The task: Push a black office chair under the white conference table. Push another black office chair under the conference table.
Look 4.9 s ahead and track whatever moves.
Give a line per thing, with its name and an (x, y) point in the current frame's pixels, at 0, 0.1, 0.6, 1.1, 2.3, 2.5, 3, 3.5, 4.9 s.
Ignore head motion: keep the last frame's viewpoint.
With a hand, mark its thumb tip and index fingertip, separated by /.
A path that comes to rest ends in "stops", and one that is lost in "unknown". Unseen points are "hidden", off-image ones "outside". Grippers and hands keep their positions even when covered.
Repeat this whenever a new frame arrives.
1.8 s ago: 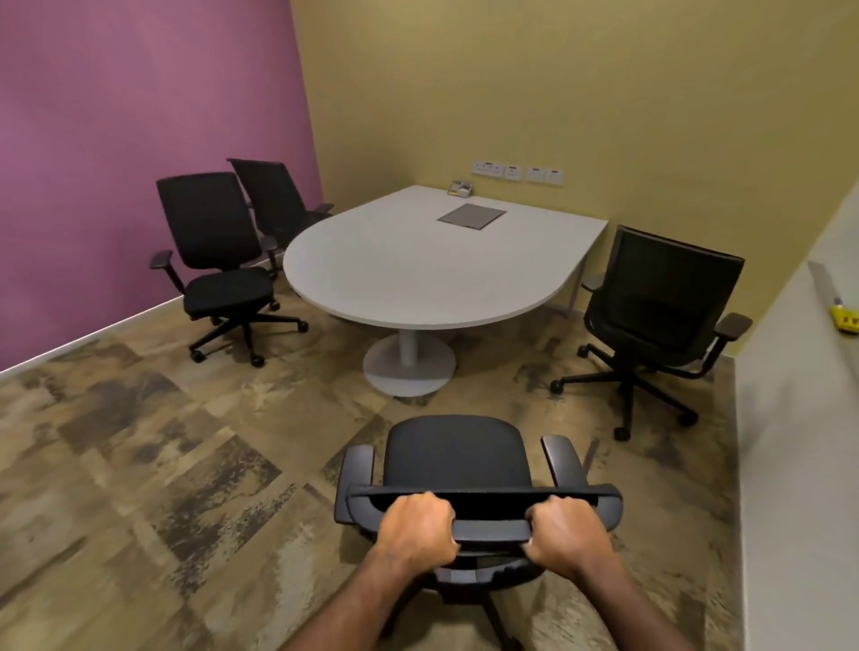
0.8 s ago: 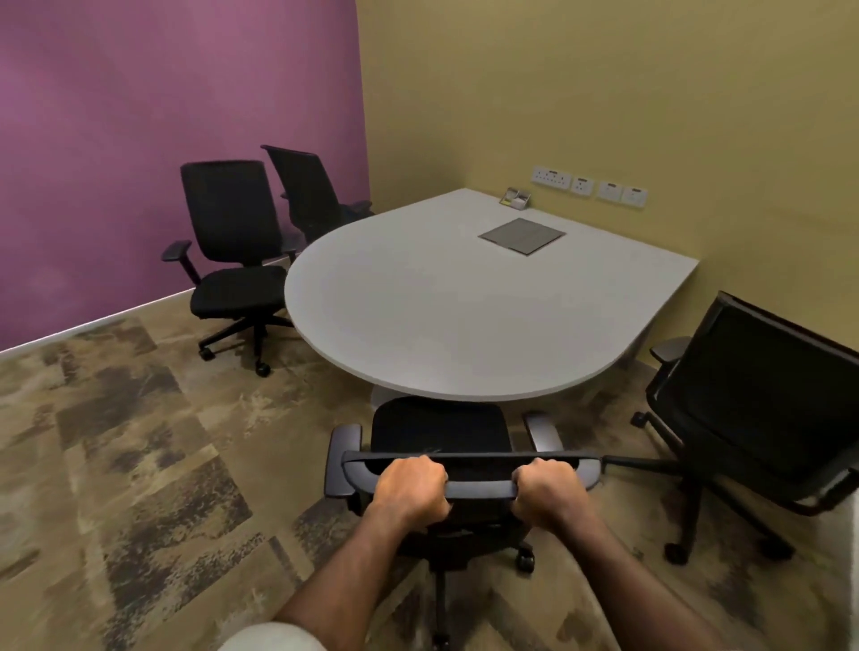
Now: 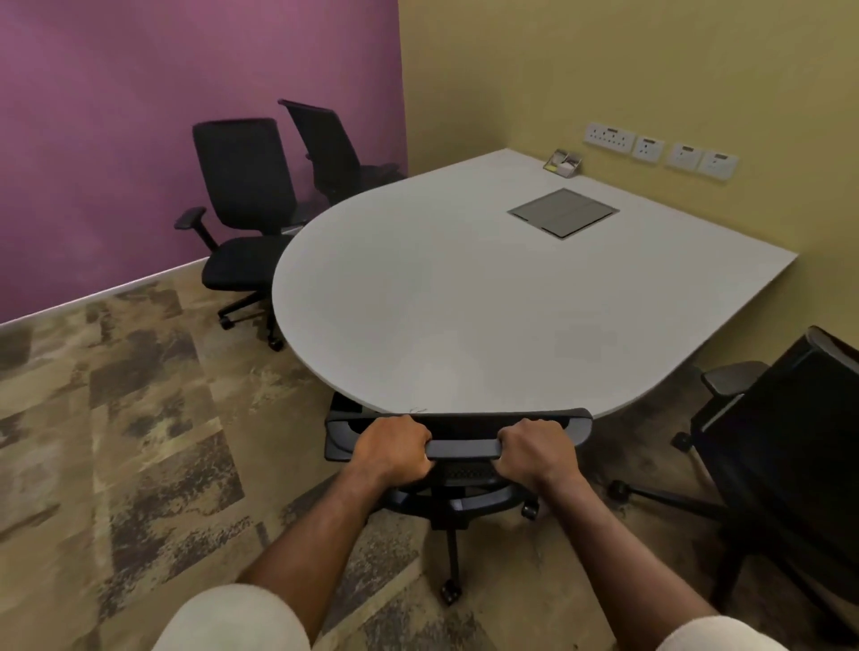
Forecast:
black office chair: (454, 467) (457, 473) (463, 470) (459, 470) (451, 443) (443, 447) (752, 344) stops
black office chair: (792, 456) (792, 456) (792, 456) (792, 456) (792, 456) (792, 456) (792, 456) (792, 456) outside
left hand: (430, 456)/(418, 456) (437, 463)/(424, 463) (432, 468)/(418, 468) (401, 476)/(387, 475) (387, 420)/(381, 417) (396, 423)/(389, 417) (682, 462)/(676, 409) outside outside
right hand: (499, 453)/(512, 455) (503, 460)/(517, 463) (504, 463)/(518, 468) (481, 476)/(493, 481) (462, 429)/(474, 435) (456, 432)/(469, 432) (669, 448)/(709, 397) outside outside

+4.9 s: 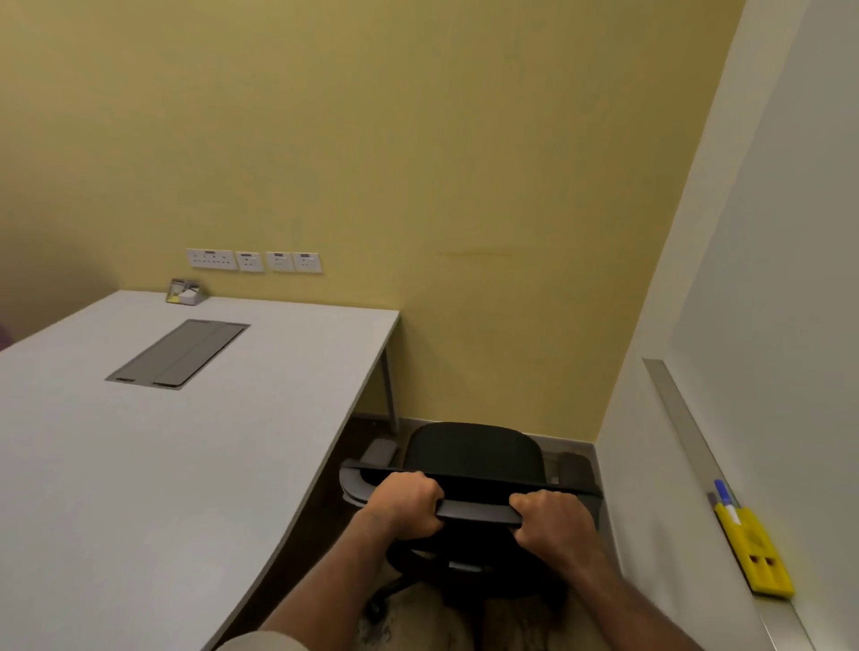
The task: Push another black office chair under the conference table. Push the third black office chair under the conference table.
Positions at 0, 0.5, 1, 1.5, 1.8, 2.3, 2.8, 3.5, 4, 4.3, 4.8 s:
black office chair: (472, 517) (461, 487) (430, 430) (419, 387) (419, 361) (403, 335) (404, 323) (409, 304) hidden hidden hidden
left hand: (435, 520)/(426, 519) (470, 489)/(464, 491) (449, 413)/(445, 412) (432, 362)/(430, 361) (432, 336)/(431, 335) (411, 318)/(410, 318) (408, 314)/(402, 315) (283, 258)/(250, 230) (91, 489)/outside unknown
right hand: (521, 528)/(527, 526) (541, 467)/(540, 467) (494, 381)/(496, 380) (458, 335)/(454, 335) (446, 315)/(441, 315) (419, 301)/(414, 302) (414, 300)/(409, 303) (295, 247)/(268, 236) (142, 365)/outside unknown

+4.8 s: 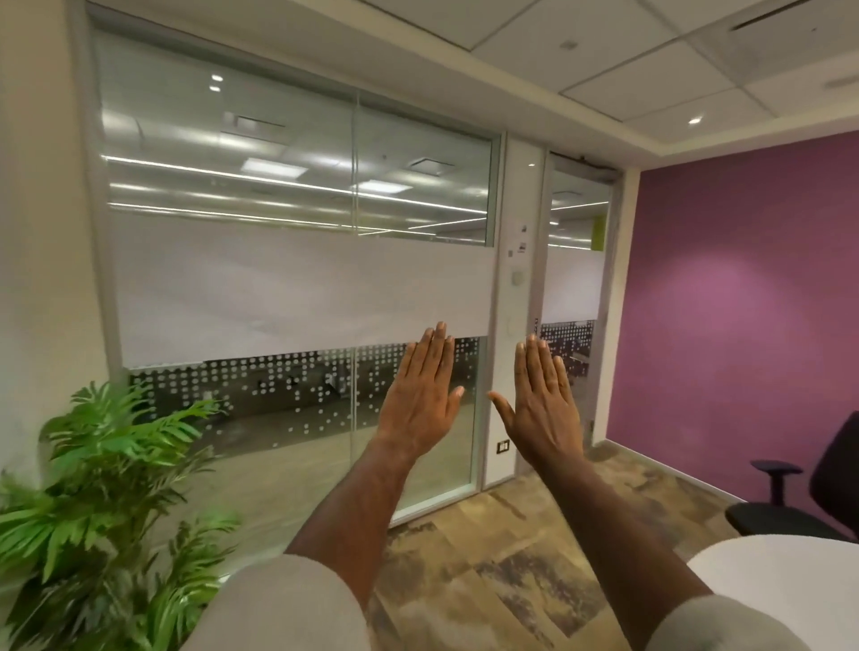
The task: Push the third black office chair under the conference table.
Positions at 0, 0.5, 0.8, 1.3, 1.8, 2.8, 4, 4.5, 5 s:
left hand: (458, 383)/(443, 334) (480, 309)/(473, 279) (491, 300)/(484, 275) (509, 296)/(505, 277) (563, 305)/(562, 289) (661, 316)/(663, 303) (838, 371)/outside outside outside
right hand: (493, 390)/(527, 346) (506, 308)/(532, 284) (509, 309)/(529, 286) (526, 302)/(544, 287) (582, 310)/(598, 297) (681, 323)/(696, 314) (854, 376)/outside outside outside

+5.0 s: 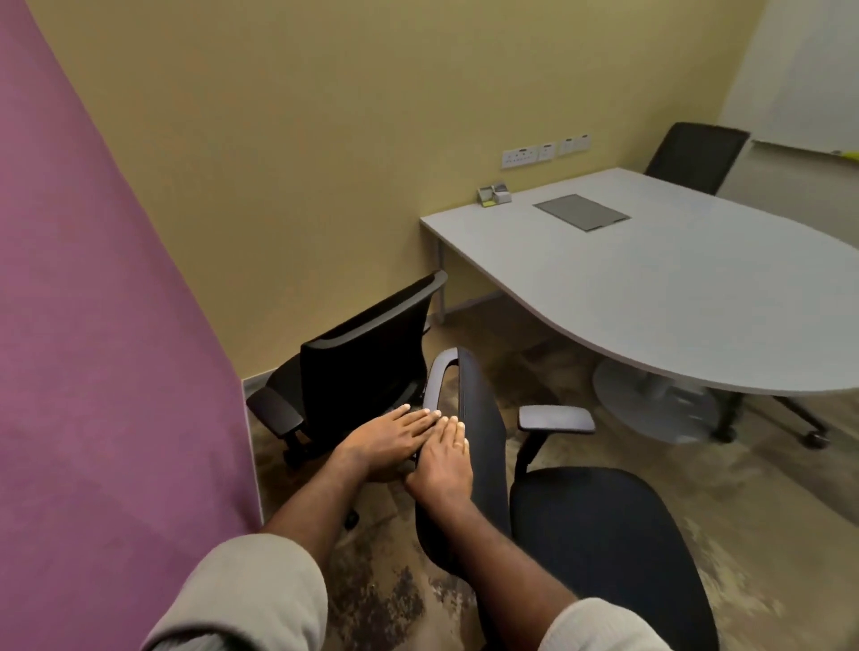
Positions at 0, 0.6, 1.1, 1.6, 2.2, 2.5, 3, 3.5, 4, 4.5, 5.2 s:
black office chair: (503, 497) (532, 522) (590, 534) (620, 527) (642, 463) (647, 429) (661, 392) (663, 396) (661, 397) (665, 392) (660, 390)
left hand: (413, 462)/(442, 419) (432, 461)/(456, 454) (533, 522)/(556, 499) (599, 526)/(581, 511) (642, 437)/(628, 432) (653, 384)/(641, 381) (656, 326)/(648, 325) (649, 327)/(641, 324) (642, 330)/(635, 327) (637, 327)/(632, 323) (628, 332)/(623, 329)
right hand: (406, 466)/(443, 414) (441, 508)/(462, 433) (588, 581)/(577, 532) (652, 551)/(665, 557) (708, 464)/(712, 469) (712, 407)/(713, 412) (713, 347)/(716, 349) (699, 349)/(704, 350) (695, 351)/(698, 354) (691, 351)/(693, 352) (681, 353)/(685, 355)

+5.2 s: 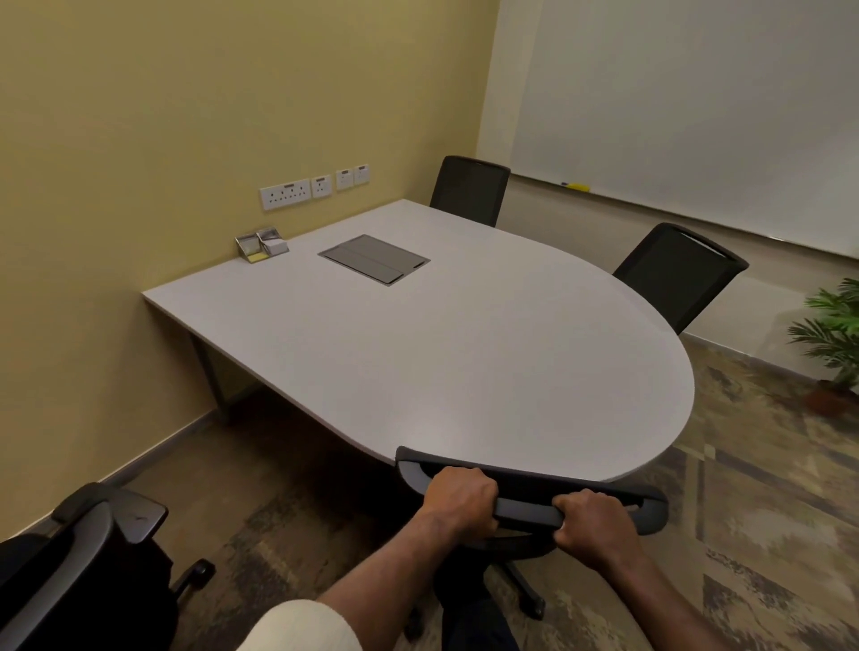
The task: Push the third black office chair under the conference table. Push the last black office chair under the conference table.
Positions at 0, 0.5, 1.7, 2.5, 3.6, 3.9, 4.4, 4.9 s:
black office chair: (523, 521) (534, 502) hidden (417, 489) stops
black office chair: (87, 584) (87, 584) (87, 584) outside outside outside outside (4, 372)
left hand: (486, 515)/(477, 510) (505, 495)/(497, 492) (396, 503)/(373, 438) outside outside outside outside outside
right hand: (560, 525)/(561, 518) (580, 503)/(581, 498) (394, 501)/(380, 443) outside outside outside outside outside/(13, 390)

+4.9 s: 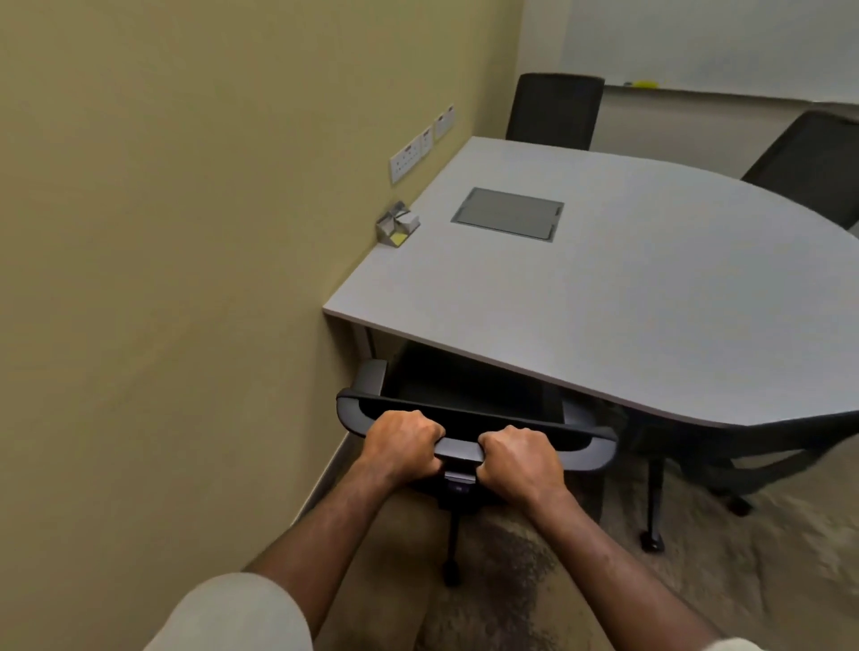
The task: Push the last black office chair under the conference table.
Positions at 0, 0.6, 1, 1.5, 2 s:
black office chair: (466, 443) (440, 381) (426, 353) (424, 331) (423, 330)
left hand: (434, 456)/(425, 450) (406, 377)/(399, 372) (398, 347)/(393, 342) (401, 327)/(396, 321) (400, 323)/(396, 319)
right hand: (482, 460)/(489, 459) (448, 385)/(451, 386) (439, 353)/(440, 356) (439, 331)/(441, 336) (432, 329)/(440, 330)

